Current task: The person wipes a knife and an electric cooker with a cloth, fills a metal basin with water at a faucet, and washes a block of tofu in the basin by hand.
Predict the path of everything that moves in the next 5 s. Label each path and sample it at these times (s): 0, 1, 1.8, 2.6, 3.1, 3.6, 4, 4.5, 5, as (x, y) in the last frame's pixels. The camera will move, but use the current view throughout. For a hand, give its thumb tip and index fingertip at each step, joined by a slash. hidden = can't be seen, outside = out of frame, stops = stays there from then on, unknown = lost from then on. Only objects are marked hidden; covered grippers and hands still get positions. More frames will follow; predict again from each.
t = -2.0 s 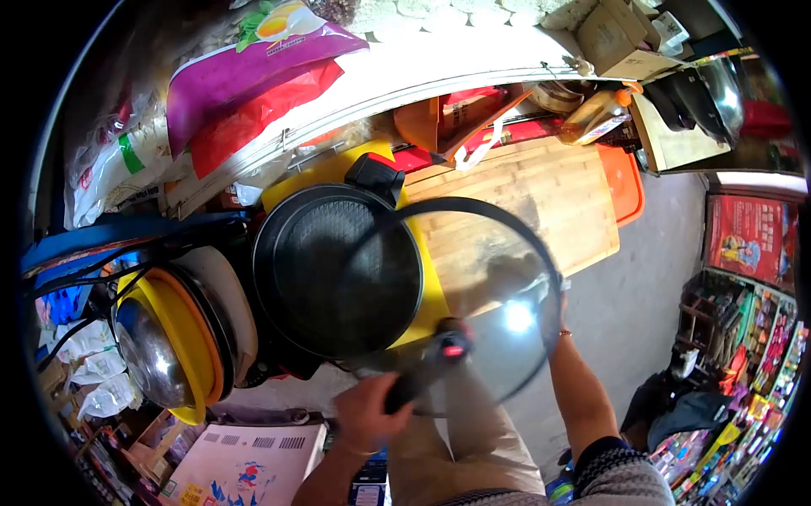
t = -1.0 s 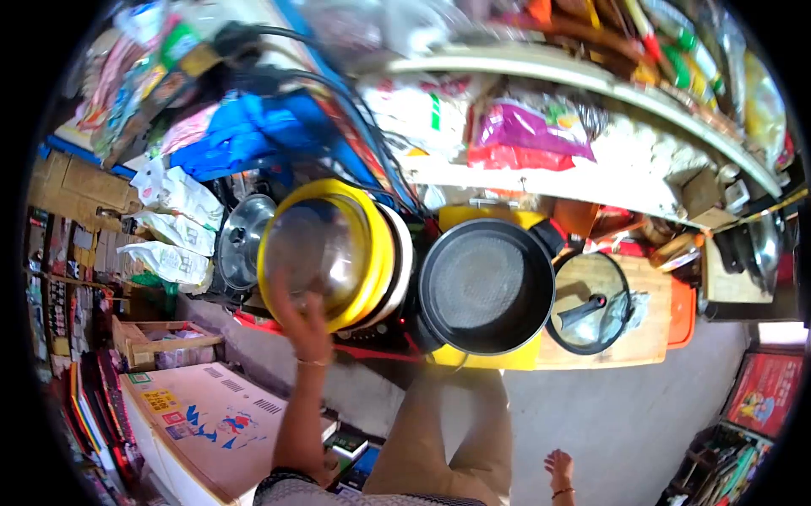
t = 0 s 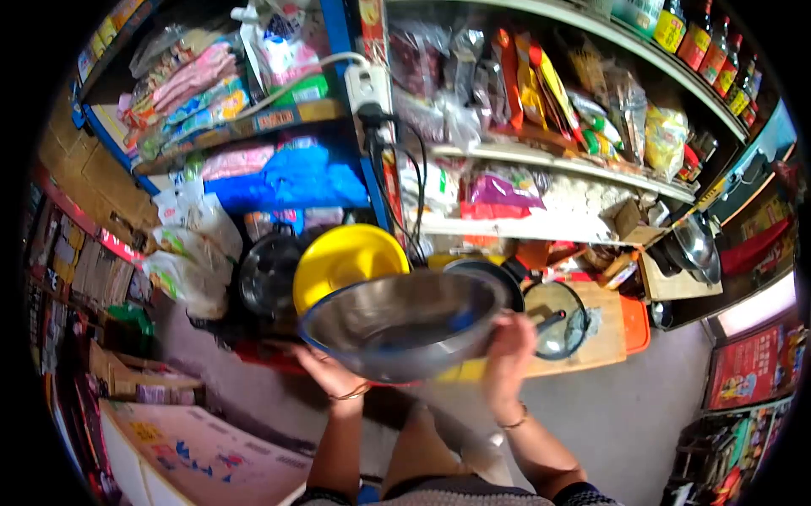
stainless steel basin: (405, 324) (701, 445) (736, 423) (755, 410) (752, 419) (736, 386) (745, 385) stops
wooden door with red poster: (745, 367) (745, 367) (745, 367) hidden (792, 295) (776, 307) stops
left hand: (295, 347)/(320, 312) (707, 435)/(704, 435) (745, 415)/(744, 412) (761, 399)/(759, 402) (760, 410)/(757, 413) (742, 384)/(739, 385) (750, 377)/(748, 379) stops
right hand: (499, 354)/(514, 313) (711, 472)/(718, 469) (752, 429)/(752, 429) unknown

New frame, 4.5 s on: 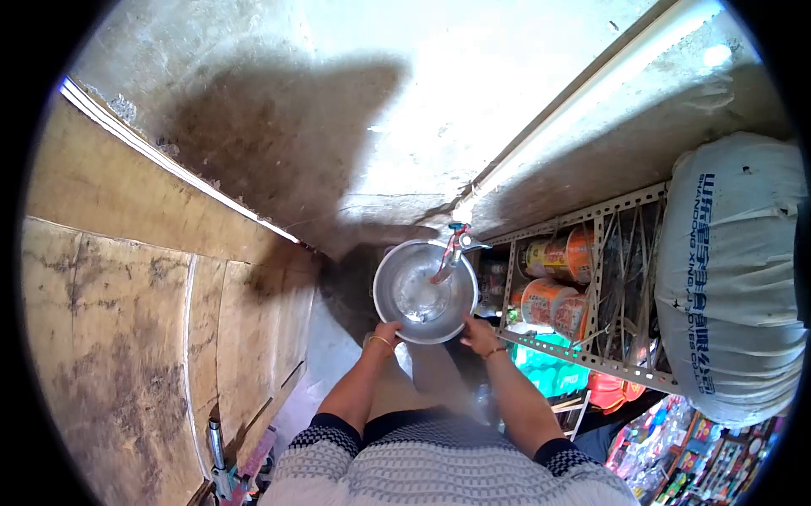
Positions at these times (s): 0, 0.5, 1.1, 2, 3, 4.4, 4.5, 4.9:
right hand: (462, 329)/(468, 314) (449, 333)/(447, 329) (448, 334)/(445, 330) (446, 335)/(442, 332) (446, 335)/(444, 330) (447, 328)/(446, 323) (447, 327)/(445, 323) (464, 261)/(456, 264)

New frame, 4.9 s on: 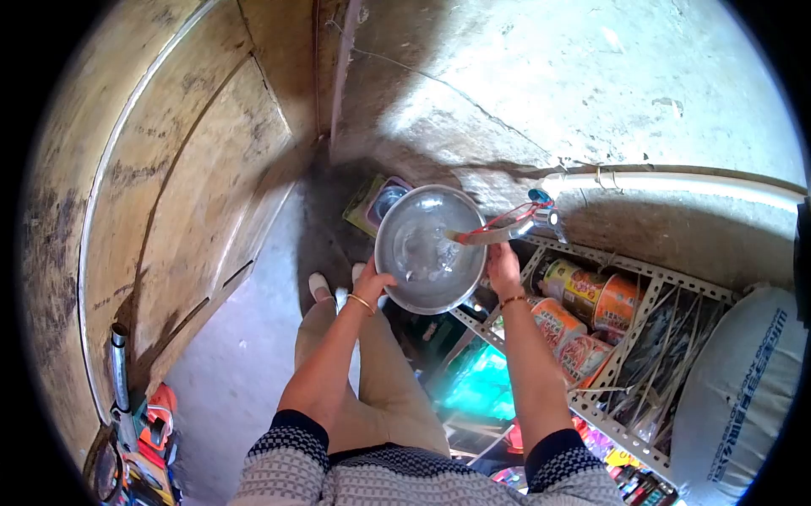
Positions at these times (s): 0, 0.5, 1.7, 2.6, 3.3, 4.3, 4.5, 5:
stainless steel basin: (431, 249) (428, 254) (411, 271) (213, 483) outside outside outside (151, 504)
metal faucet lever: (556, 225) (555, 224) (534, 219) stops
left hand: (391, 281)/(388, 254) (391, 288)/(386, 261) (373, 305)/(369, 279) (237, 502)/(231, 495) outside outside outside outside
right hand: (498, 239)/(486, 237) (547, 248)/(560, 230) (483, 281)/(489, 268) (229, 484)/(225, 476) outside outside outside/(142, 505) outside

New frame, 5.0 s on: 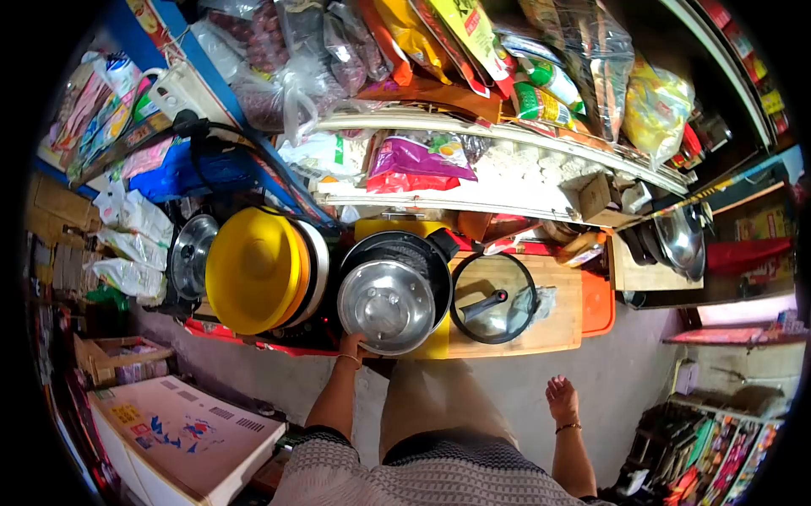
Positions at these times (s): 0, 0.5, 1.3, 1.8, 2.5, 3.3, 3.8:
stainless steel basin: (385, 306) (379, 299) (402, 311) (613, 332) (713, 399) (729, 380) (720, 379)
left hand: (364, 335)/(362, 328) (357, 324)/(345, 301) (391, 349)/(373, 332) (595, 360)/(593, 351) (709, 399)/(706, 396) (726, 380)/(725, 380) (720, 379)/(717, 377)
right hand: (565, 379)/(559, 376) (554, 399)/(547, 396) (591, 444)/(587, 441) unknown

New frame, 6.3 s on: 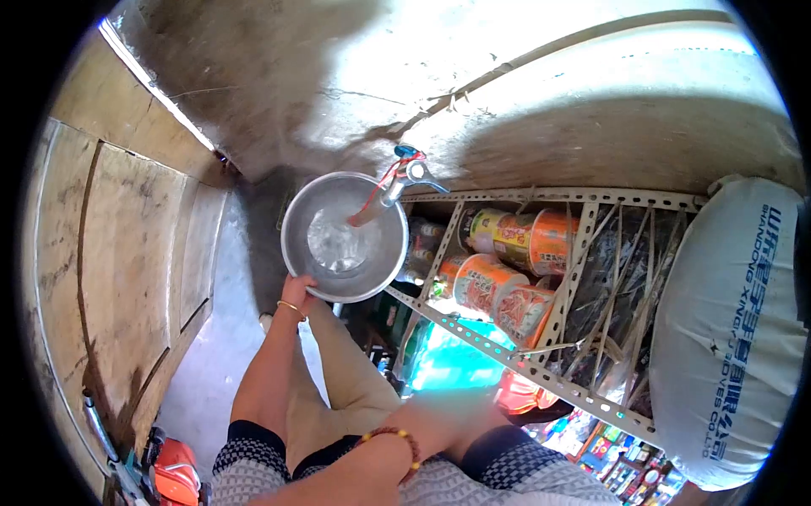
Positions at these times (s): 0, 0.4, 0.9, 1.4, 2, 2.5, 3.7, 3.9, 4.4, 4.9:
stainless steel basin: (345, 237) (346, 239) (346, 241) (342, 242) (340, 244) (337, 247) (251, 399) (240, 449) outside outside
wooden door with red poster: (120, 253) (120, 253) (120, 253) (120, 253) (120, 253) (120, 253) hidden hidden (161, 425) hidden
metal faucet lever: (427, 178) (427, 178) (427, 178) (427, 178) (427, 178) (425, 180) outside hidden hidden hidden
left hand: (310, 283)/(309, 270) (313, 282)/(310, 265) (314, 282)/(312, 266) (312, 284)/(311, 265) (311, 287)/(304, 261) (308, 290)/(302, 265) (260, 428)/(248, 416) (263, 470)/(258, 463) outside outside
right hand: outside (455, 228)/(469, 205) (405, 210)/(396, 210) (398, 210)/(389, 209) (397, 211)/(389, 211) (425, 206)/(431, 184) outside (150, 459)/(146, 450) (181, 422)/(177, 410) outside

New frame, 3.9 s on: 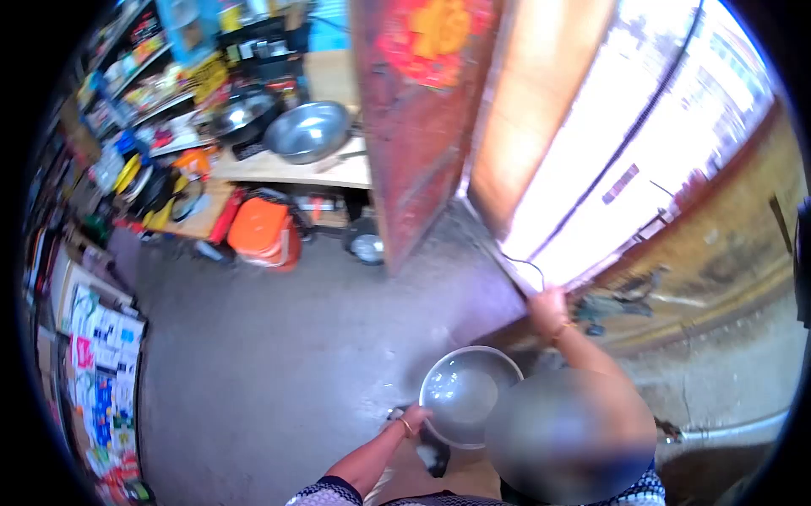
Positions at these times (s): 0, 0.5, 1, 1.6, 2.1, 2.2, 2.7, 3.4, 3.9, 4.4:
glass lid with black rim and handle: (188, 199) (188, 199) (188, 199) (188, 199) (188, 199) (188, 199) (186, 199) (152, 195) (149, 193) (152, 185)
stainless steel basin: (469, 397) (253, 334) (154, 277) (122, 218) (134, 196) (138, 197) (140, 190) (129, 161) (132, 167) (114, 196)
wooden door with red poster: (691, 272) (580, 343) hidden hidden hidden (148, 163) stops
left hand: (430, 415)/(434, 410) (243, 376)/(244, 368) (154, 305)/(158, 302) (119, 240)/(123, 238) (126, 212)/(128, 213) (128, 209)/(129, 209) (129, 198)/(131, 197) (122, 171)/(123, 161) (124, 176)/(127, 165) (106, 211)/(106, 210)
right hand: (535, 311)/(538, 309) (528, 349)/(533, 347) (218, 239)/(220, 239) (130, 212)/(132, 214) (140, 194)/(142, 194) (145, 191)/(147, 191) (176, 193)/(179, 195) (143, 191)/(143, 193) stops

